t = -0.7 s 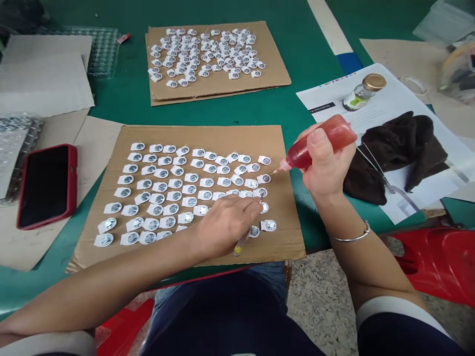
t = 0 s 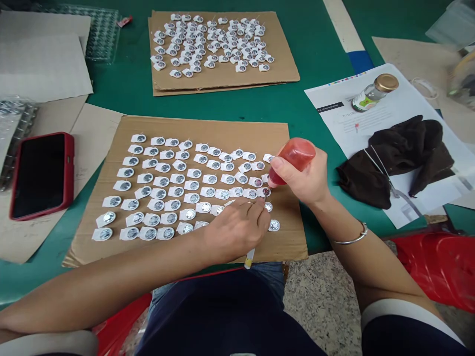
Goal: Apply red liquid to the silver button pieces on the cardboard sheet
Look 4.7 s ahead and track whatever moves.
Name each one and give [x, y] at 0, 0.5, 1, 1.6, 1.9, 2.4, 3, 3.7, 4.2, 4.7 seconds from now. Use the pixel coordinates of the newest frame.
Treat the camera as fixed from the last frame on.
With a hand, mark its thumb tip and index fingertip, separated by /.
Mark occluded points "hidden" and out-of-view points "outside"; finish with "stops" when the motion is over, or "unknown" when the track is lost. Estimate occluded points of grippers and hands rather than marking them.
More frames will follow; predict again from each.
metal tweezers with yellow end: [254, 242] [255, 245] [254, 244] [253, 242] [252, 241] [253, 241] [252, 241] [251, 239] [249, 232] [246, 227]
left hand: [260, 216]/[264, 215] [264, 218]/[264, 215] [262, 219]/[263, 217] [259, 216]/[264, 214] [258, 216]/[264, 214] [257, 217]/[265, 214] [259, 218]/[264, 215] [259, 217]/[264, 215] [253, 216]/[263, 214] [248, 216]/[258, 216]
right hand: [270, 162]/[277, 167] [261, 169]/[272, 172] [262, 166]/[272, 169] [263, 164]/[277, 166] [262, 167]/[278, 165] stops

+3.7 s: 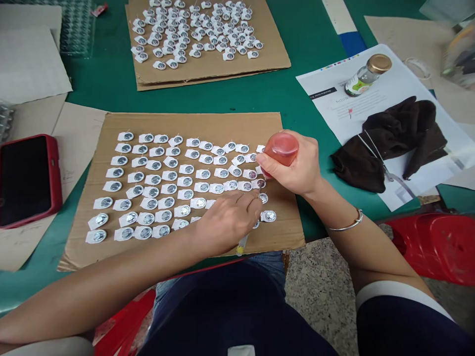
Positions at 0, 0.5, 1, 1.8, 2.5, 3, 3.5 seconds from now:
metal tweezers with yellow end: [247, 231] [244, 225] [241, 220] [235, 210] [233, 202] [230, 194] [227, 180]
left hand: [254, 209]/[259, 206] [248, 208]/[258, 206] [243, 209]/[253, 208] [245, 200]/[256, 202] [245, 197]/[255, 197] [250, 192]/[254, 192] [251, 186]/[252, 188]

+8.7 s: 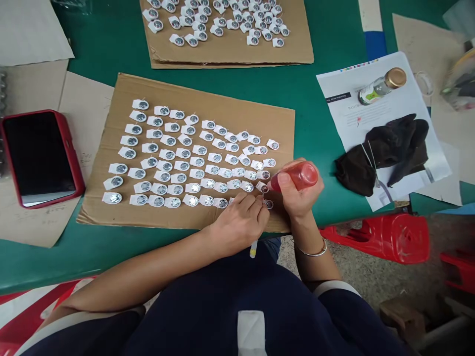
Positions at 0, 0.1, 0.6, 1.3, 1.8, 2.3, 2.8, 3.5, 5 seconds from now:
red squeeze bottle: [295, 177] [295, 177] [297, 175] [303, 175] [305, 177] [308, 189] [313, 200] [311, 199] [308, 201]
metal tweezers with yellow end: [257, 233] [257, 234] [256, 232] [257, 230] [255, 227] [251, 204] [248, 201] stops
left hand: [263, 212]/[264, 207] [263, 212]/[264, 207] [262, 212]/[264, 208] [261, 211]/[266, 208] [259, 210]/[264, 212] [257, 202]/[262, 207] [254, 199]/[261, 205] [253, 197]/[260, 205] [257, 197]/[260, 203]
right hand: [278, 175]/[284, 174] [278, 175]/[284, 173] [279, 172]/[285, 172] [284, 172]/[290, 175] [284, 174]/[292, 177] [282, 186]/[299, 176] [294, 192]/[305, 187] [293, 192]/[302, 187] [291, 193]/[300, 190]

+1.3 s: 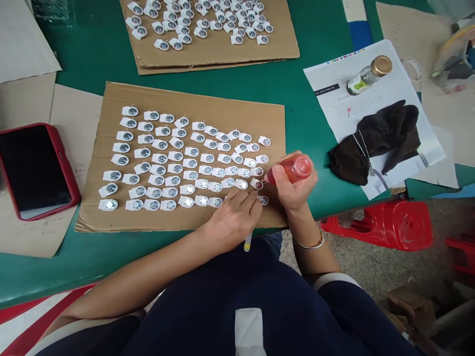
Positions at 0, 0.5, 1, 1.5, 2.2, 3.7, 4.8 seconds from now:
red squeeze bottle: [292, 168] [294, 171] [298, 182] [304, 192] [302, 191] [300, 194] [295, 194]
metal tweezers with yellow end: [252, 226] [250, 224] [244, 201] [241, 198] [240, 197] [238, 196] [237, 193]
left hand: [255, 207]/[260, 204] [253, 206]/[258, 208] [250, 198]/[256, 203] [247, 195]/[254, 202] [245, 195]/[253, 201] [249, 194]/[253, 199] [250, 193]/[253, 197]
right hand: [273, 167]/[280, 169] [274, 169]/[282, 171] [273, 181]/[289, 170] [285, 186]/[296, 180] [285, 186]/[293, 180] [282, 187]/[291, 183] [277, 188]/[286, 183]

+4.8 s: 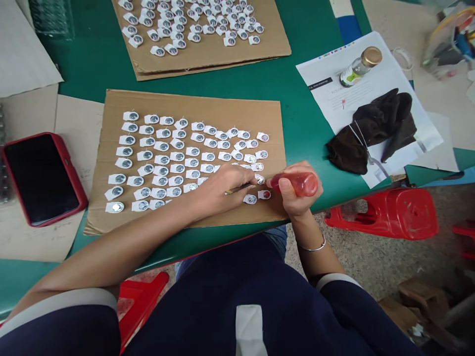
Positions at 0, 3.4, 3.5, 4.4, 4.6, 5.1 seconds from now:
red squeeze bottle: [296, 184] [338, 167] [340, 168] [334, 169] stops
metal tweezers with yellow end: [239, 188] [249, 227] [255, 233] [262, 237] stops
left hand: [252, 186]/[255, 191] [254, 211]/[272, 202] [263, 218]/[279, 211] [267, 217]/[271, 211] stops
right hand: [278, 180]/[286, 174] [353, 156]/[328, 153] [354, 160]/[329, 156] [356, 165]/[327, 158] [352, 167]/[326, 158] [347, 168]/[325, 159]

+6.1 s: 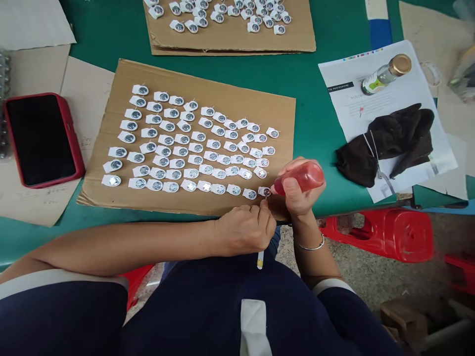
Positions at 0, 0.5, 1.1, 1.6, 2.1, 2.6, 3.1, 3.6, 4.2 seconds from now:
red squeeze bottle: [300, 178] [298, 178] [298, 177] [300, 174] [305, 175] [308, 177] [312, 193] [317, 209] [311, 206]
metal tweezers with yellow end: [263, 244] [262, 244] [262, 244] [262, 243] [261, 238] [258, 235] [254, 228] stops
left hand: [269, 220]/[268, 213] [268, 220]/[267, 213] [269, 219]/[267, 213] [268, 219]/[268, 213] [267, 216]/[268, 209] [266, 213]/[267, 210] [258, 211]/[262, 210] [253, 208]/[258, 211] [254, 208]/[259, 210]
right hand: [283, 180]/[289, 174] [279, 180]/[287, 173] [279, 178]/[286, 172] [281, 175]/[289, 169] [284, 174]/[294, 169] [285, 177]/[297, 172] [286, 192]/[308, 174] [302, 204]/[312, 195] [293, 199]/[305, 193]

